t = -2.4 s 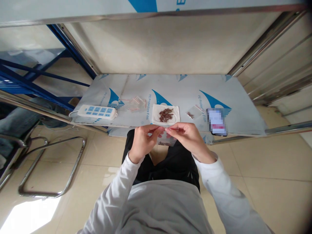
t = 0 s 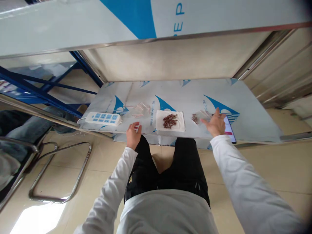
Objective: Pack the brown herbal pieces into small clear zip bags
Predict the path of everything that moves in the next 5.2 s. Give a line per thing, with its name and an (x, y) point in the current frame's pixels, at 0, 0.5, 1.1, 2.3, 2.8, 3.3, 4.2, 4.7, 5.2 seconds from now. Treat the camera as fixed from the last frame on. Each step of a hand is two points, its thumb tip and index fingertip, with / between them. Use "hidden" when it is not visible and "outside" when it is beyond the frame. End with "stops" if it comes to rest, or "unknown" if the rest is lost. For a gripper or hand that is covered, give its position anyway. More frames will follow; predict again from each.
small clear zip bag: hidden (136, 113) (155, 132) (170, 147) (172, 146) (164, 147) (165, 136) (167, 134) (164, 138)
left hand: (141, 125)/(139, 123) (140, 118)/(139, 116) (149, 132)/(151, 128) (172, 145)/(170, 148) (174, 155)/(173, 143) (167, 148)/(168, 143) (171, 137)/(166, 131) (174, 134)/(171, 128) (170, 138)/(166, 133)
right hand: (201, 117)/(213, 110) (183, 135)/(183, 129) (163, 129)/(162, 126) (175, 144)/(174, 144) (175, 148)/(174, 144) (172, 139)/(172, 136) (176, 121)/(175, 117) (171, 134)/(168, 132) (179, 123)/(178, 120)

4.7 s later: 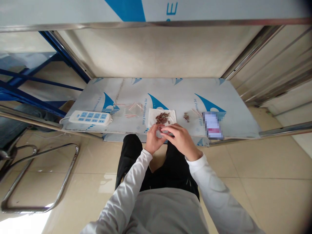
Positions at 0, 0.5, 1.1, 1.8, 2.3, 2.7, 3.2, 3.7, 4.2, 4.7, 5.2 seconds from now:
small clear zip bag: (160, 133) (157, 137) (158, 135) (152, 139) (152, 138) (154, 135) (157, 135) (155, 136) (151, 134) (152, 135) (156, 135)
left hand: (166, 134)/(164, 127) (162, 137)/(159, 132) (163, 137)/(160, 131) (156, 139)/(154, 135) (156, 138)/(154, 134) (158, 135)/(156, 130) (162, 136)/(160, 131) (162, 136)/(158, 131) (158, 132)/(153, 129) (159, 134)/(154, 129) (161, 136)/(156, 129)
right hand: (163, 134)/(160, 131) (171, 122)/(171, 118) (164, 130)/(162, 127) (164, 123)/(160, 120) (163, 121)/(161, 121) (164, 121)/(163, 119) (163, 135)/(159, 135) (160, 132)/(156, 129) (167, 125)/(165, 122) (161, 125)/(162, 125) (157, 138)/(155, 130)

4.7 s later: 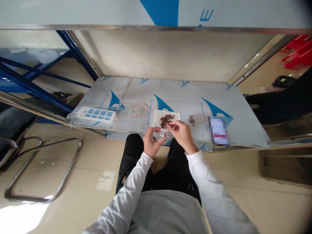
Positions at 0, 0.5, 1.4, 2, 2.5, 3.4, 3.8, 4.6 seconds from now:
small clear zip bag: (158, 136) (162, 137) (165, 150) (172, 154) (169, 150) (171, 153) (172, 159) (177, 155)
left hand: (164, 135)/(160, 130) (167, 137)/(163, 130) (166, 156)/(163, 151) (162, 148)/(168, 145) (162, 147)/(161, 150) (168, 149)/(167, 146) (167, 152)/(167, 151) (170, 152)/(169, 149)
right hand: (167, 126)/(168, 126) (163, 139)/(162, 131) (175, 146)/(173, 144) (178, 142)/(176, 142) (176, 147)/(174, 142) (172, 149)/(170, 145) (170, 150)/(169, 150) (181, 154)/(176, 152)

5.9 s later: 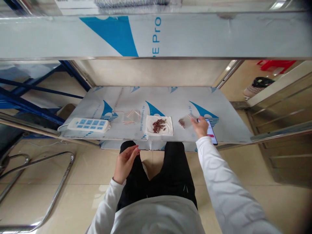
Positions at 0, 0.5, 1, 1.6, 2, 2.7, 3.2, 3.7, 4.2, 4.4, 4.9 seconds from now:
small clear zip bag: hidden (134, 119) (145, 143) (153, 146) (152, 148) (153, 150) (156, 159) (149, 157) (151, 147) (154, 145) (151, 145)
left hand: (138, 149)/(139, 146) (132, 118)/(129, 116) (149, 148)/(148, 148) (156, 157)/(156, 155) (156, 155)/(156, 156) (153, 158)/(153, 163) (158, 164)/(160, 147) (155, 157)/(151, 148) (157, 148)/(154, 139) (159, 146)/(157, 137) (157, 145)/(154, 137)

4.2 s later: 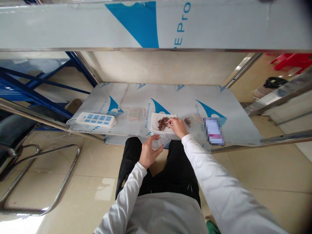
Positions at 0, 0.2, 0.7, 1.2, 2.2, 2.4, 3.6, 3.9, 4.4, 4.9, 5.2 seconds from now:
small clear zip bag: (156, 144) (160, 142) (157, 142) (160, 141) (157, 141) (158, 142) (157, 142) (154, 142) (155, 141) (159, 140) (163, 143)
left hand: (162, 145)/(159, 137) (165, 144)/(163, 135) (163, 142)/(160, 134) (165, 142)/(163, 134) (162, 142)/(160, 133) (165, 144)/(162, 134) (164, 143)/(161, 134) (161, 142)/(158, 134) (162, 142)/(160, 133) (164, 142)/(161, 130) (166, 151)/(162, 137)
right hand: (169, 124)/(167, 124) (165, 138)/(161, 138) (173, 128)/(170, 126) (168, 134)/(163, 131) (165, 132)/(163, 130) (160, 143)/(157, 140) (164, 136)/(163, 137) (165, 129)/(165, 129) (161, 137)/(159, 135) (163, 143)/(162, 138) (173, 142)/(169, 139)

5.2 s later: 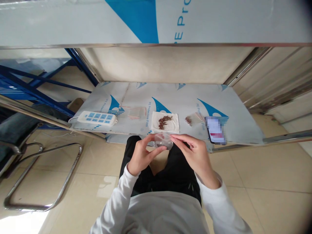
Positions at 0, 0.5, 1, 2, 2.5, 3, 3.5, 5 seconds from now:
small clear zip bag: (164, 141) (171, 146) (171, 150) (168, 153) (178, 153) (191, 140) (194, 119) (192, 118)
left hand: (166, 149)/(163, 135) (163, 149)/(162, 140) (166, 135)/(165, 137) (164, 145)/(161, 150) (171, 145)/(168, 144) (154, 133)/(155, 136) (139, 133)/(139, 133) (141, 127)/(137, 125)
right hand: (173, 140)/(170, 137) (183, 143)/(178, 139) (173, 133)/(173, 138) (171, 147)/(172, 151) (175, 148)/(173, 147) (195, 129)/(193, 131) (199, 115)/(203, 113) (148, 147)/(148, 139)

